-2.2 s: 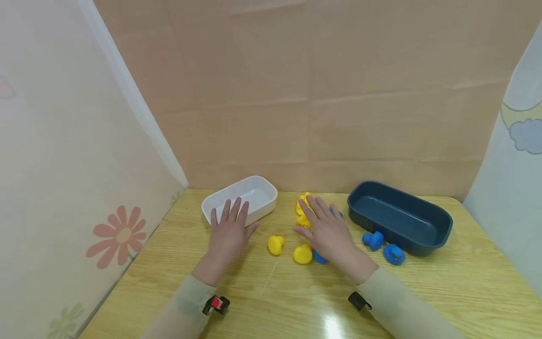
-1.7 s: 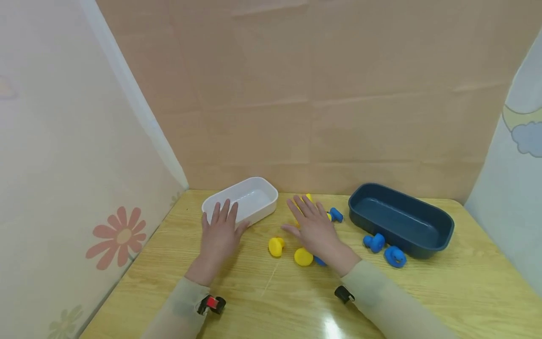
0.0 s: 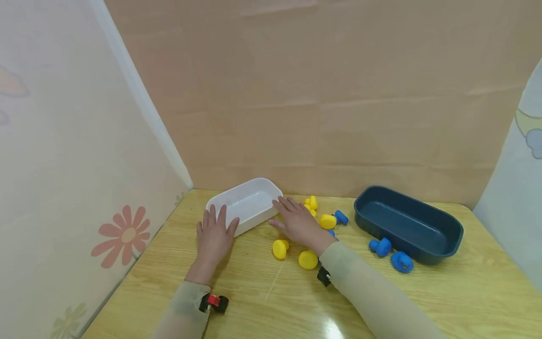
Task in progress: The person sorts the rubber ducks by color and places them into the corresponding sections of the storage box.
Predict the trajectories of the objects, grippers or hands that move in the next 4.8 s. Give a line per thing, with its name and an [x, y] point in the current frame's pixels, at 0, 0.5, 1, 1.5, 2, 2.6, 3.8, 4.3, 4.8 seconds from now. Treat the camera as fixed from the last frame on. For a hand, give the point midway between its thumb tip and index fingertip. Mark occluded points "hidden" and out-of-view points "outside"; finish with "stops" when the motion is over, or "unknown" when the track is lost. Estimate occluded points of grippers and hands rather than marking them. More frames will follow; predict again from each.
left hand: [233, 215] [230, 213] [225, 210] [222, 205] unknown
right hand: [274, 214] [276, 218] [275, 225] [272, 231] [269, 237] [277, 236] [282, 248] stops

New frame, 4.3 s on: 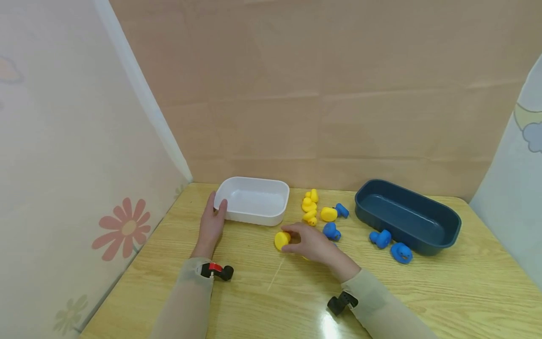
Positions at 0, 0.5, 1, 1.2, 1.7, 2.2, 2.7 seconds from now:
yellow rubber duck: [283, 241] [283, 241] [285, 234] [287, 223] [286, 202] [280, 200] [278, 202]
right hand: [285, 241] [286, 241] [289, 234] [292, 224] [291, 203] [283, 201] [282, 202]

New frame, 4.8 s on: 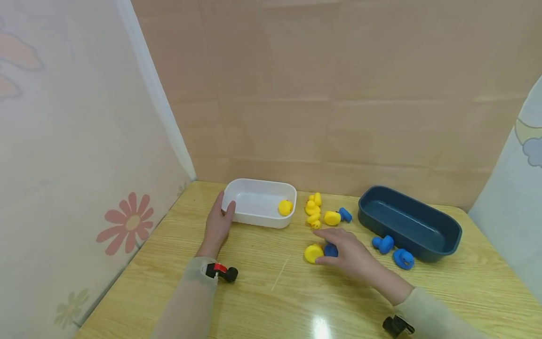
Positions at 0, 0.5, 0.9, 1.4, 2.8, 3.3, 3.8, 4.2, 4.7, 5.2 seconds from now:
yellow rubber duck: [314, 253] [314, 253] [314, 253] [315, 254] [292, 206] [283, 206] [280, 206] [276, 212] stops
right hand: [319, 248] [318, 252] [318, 252] [318, 256] [297, 208] [287, 209] [284, 208] [288, 207] [306, 203] [328, 206]

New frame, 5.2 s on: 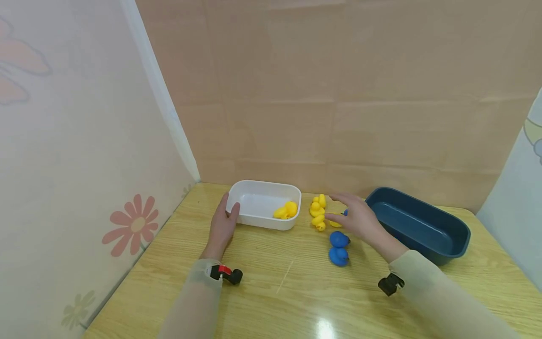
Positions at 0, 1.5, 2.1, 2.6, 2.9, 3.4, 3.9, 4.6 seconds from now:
yellow rubber duck: [335, 222] [337, 219] [336, 219] [328, 208] [321, 204] [302, 201] [284, 205] [274, 209]
right hand: [333, 207] [340, 218] [339, 219] [329, 208] [321, 204] [303, 203] [284, 207] [273, 211]

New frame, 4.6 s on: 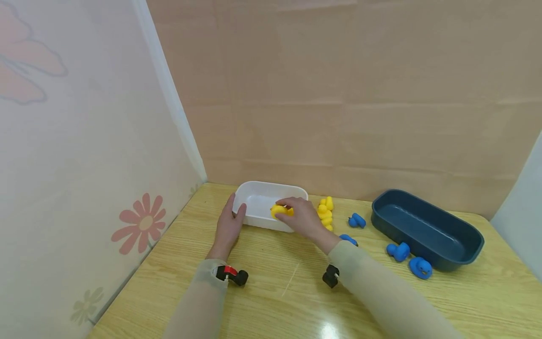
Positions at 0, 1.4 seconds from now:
right hand: [279, 212] [326, 191]

